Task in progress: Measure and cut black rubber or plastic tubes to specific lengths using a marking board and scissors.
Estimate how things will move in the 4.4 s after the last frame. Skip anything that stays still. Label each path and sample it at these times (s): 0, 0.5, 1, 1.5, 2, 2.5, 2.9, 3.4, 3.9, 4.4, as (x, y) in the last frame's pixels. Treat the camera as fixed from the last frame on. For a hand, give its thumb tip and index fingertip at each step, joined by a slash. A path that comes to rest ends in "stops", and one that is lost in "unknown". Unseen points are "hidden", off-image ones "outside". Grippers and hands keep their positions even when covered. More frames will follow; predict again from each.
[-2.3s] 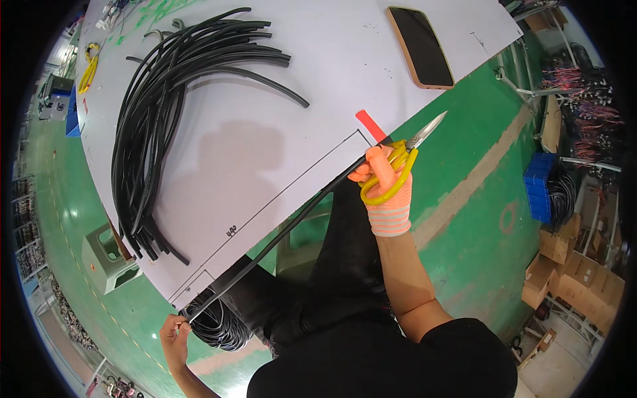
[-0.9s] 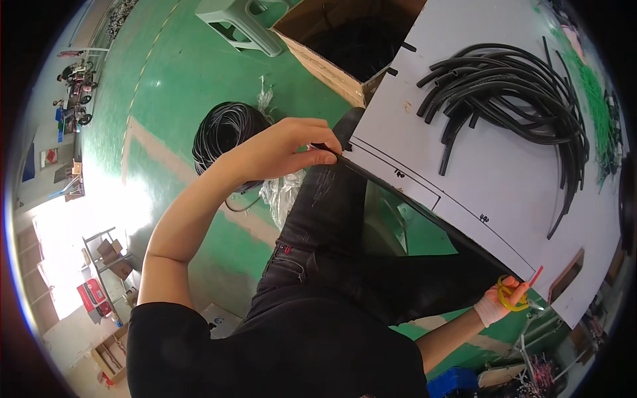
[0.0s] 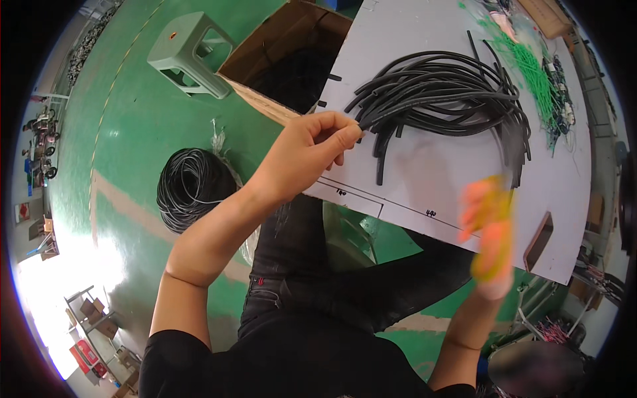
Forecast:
yellow-handled scissors: (495, 214) (407, 193) (439, 194) (479, 247) (488, 278) (489, 278) (490, 278) (488, 277) (495, 278) (496, 280)
black rubber tube: hidden hidden (383, 141) (413, 224) (413, 240) (417, 242) (419, 242) (406, 237) (383, 225) (387, 224)
left hand: (361, 137)/(358, 145) (379, 138)/(377, 141) (371, 147)/(376, 141) (332, 219)/(335, 211) (266, 205)/(261, 198) (267, 204)/(261, 196) (264, 200)/(259, 194) (255, 195)/(249, 194) (285, 196)/(284, 188) (286, 193)/(289, 183)
right hand: (508, 225)/(484, 199) (380, 231)/(397, 206) (406, 205)/(408, 209) (464, 239)/(453, 226) (485, 262)/(483, 262) (488, 261)/(483, 261) (490, 260)/(484, 261) (487, 259)/(483, 261) (498, 264)/(494, 267) (501, 266)/(497, 266)

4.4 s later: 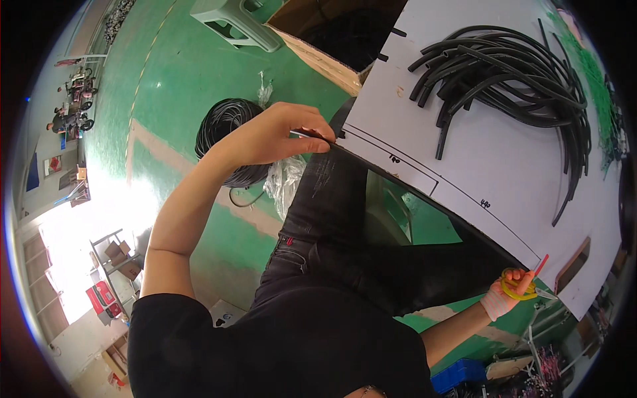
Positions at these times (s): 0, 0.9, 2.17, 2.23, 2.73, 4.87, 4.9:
yellow-handled scissors: (524, 289) (465, 189) (487, 203) (486, 209) (530, 288) (516, 288) (514, 289)
black rubber tube: (430, 202) (522, 83) hidden hidden hidden hidden hidden
black rubber tube: hidden hidden (456, 185) (456, 191) (437, 219) (452, 222) (450, 221)
left hand: (326, 151)/(330, 141) (418, 88)/(415, 100) (436, 194)/(446, 168) (433, 203)/(444, 173) (322, 185)/(325, 177) (298, 154)/(296, 149) (311, 156)/(308, 150)
right hand: (532, 275)/(527, 274) (448, 214)/(441, 194) (456, 189)/(457, 168) (457, 186)/(459, 169) (537, 273)/(541, 259) (518, 257)/(516, 259) (519, 267)/(515, 269)

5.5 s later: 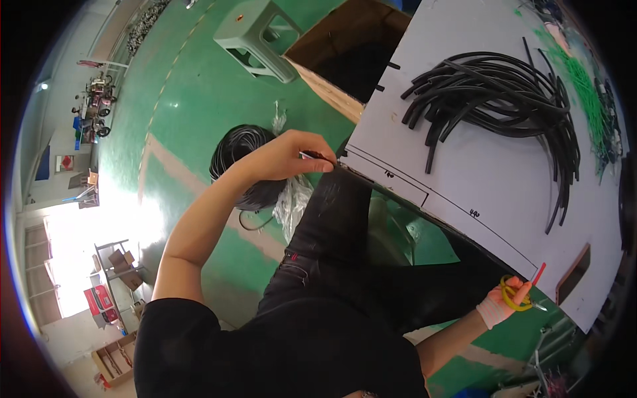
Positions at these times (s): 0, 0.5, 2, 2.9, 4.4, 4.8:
yellow-handled scissors: (520, 298) (521, 297) (442, 216) (427, 180) (524, 274) (515, 306)
black rubber tube: (422, 214) (425, 217) (504, 93) (493, 96) hidden hidden
black rubber tube: hidden hidden hidden hidden (450, 222) (441, 244)
left hand: (329, 171)/(331, 163) (333, 170)/(336, 164) (398, 122)/(394, 132) (399, 125)/(395, 130) (352, 211)/(360, 203) (328, 189)/(328, 183)
right hand: (530, 286)/(524, 285) (530, 288)/(527, 286) (416, 237)/(422, 218) (399, 211)/(416, 194) (515, 257)/(516, 250) (519, 289)/(517, 291)

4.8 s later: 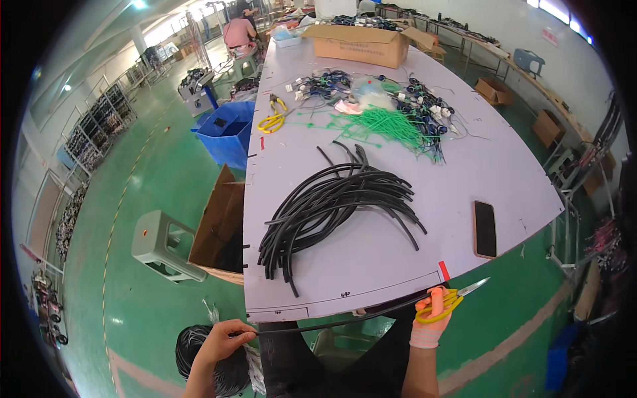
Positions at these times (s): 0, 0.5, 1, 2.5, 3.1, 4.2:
black rubber tube: (343, 322) (347, 317) (350, 317) (364, 309) (363, 309) (333, 318)
right hand: (438, 291)/(438, 293) (439, 289)/(437, 292) (436, 294)/(437, 295) (437, 287)/(437, 289) (437, 287)/(437, 289) (453, 278)/(451, 286)

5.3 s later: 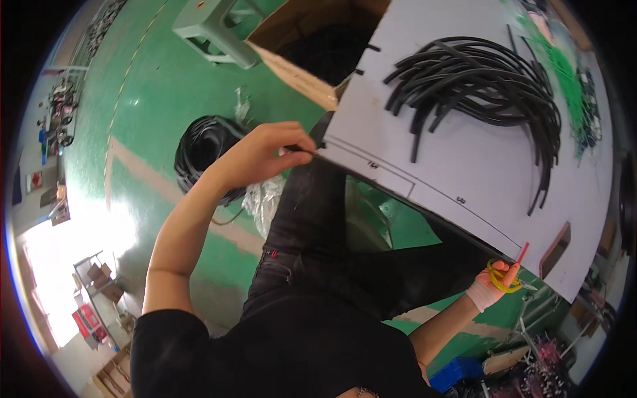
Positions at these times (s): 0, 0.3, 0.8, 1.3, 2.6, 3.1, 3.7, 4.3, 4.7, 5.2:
yellow-handled scissors: (508, 281) (606, 229) (436, 186) (421, 165) (520, 306) (500, 279) (501, 276) (505, 277) stops
black rubber tube: (410, 205) (480, 122) (488, 88) (482, 89) hidden hidden hidden hidden hidden hidden
black rubber tube: hidden hidden hidden hidden (450, 259) (439, 233) (438, 226) (436, 229) (439, 227) (431, 223)
left hand: (304, 159)/(306, 153) (343, 121)/(343, 122) (389, 105)/(388, 111) (390, 108)/(385, 113) (284, 199)/(288, 190) (289, 180)/(285, 172) (282, 177)/(277, 173) (283, 180)/(278, 175) (284, 175)/(279, 169) (275, 180)/(274, 175)
right hand: (520, 268)/(517, 267) (611, 231)/(608, 214) (414, 225)/(417, 190) (395, 197)/(405, 178) (523, 291)/(521, 284) (501, 262)/(496, 261) (504, 259)/(497, 259) stops

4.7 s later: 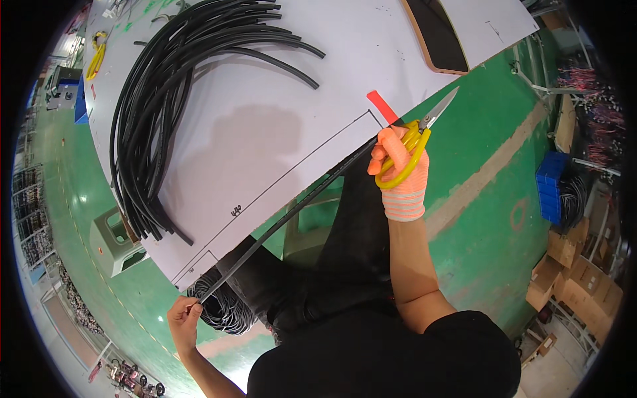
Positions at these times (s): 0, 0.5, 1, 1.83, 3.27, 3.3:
yellow-handled scissors: (414, 142) (411, 137) (420, 137) (437, 122) (205, 177) (204, 223)
black rubber tube: (286, 218) (272, 230) (246, 245) (246, 229) (112, 167) (114, 170)
left hand: (200, 307)/(198, 304) (201, 314)/(199, 311) (192, 299)/(190, 294) (186, 289)/(183, 287) (147, 257)/(154, 254) (148, 259)/(155, 256)
right hand: (388, 133)/(383, 140) (386, 129)/(383, 139) (402, 120)/(406, 128) (419, 104)/(416, 107) (180, 166)/(193, 150) (200, 233)/(203, 211)

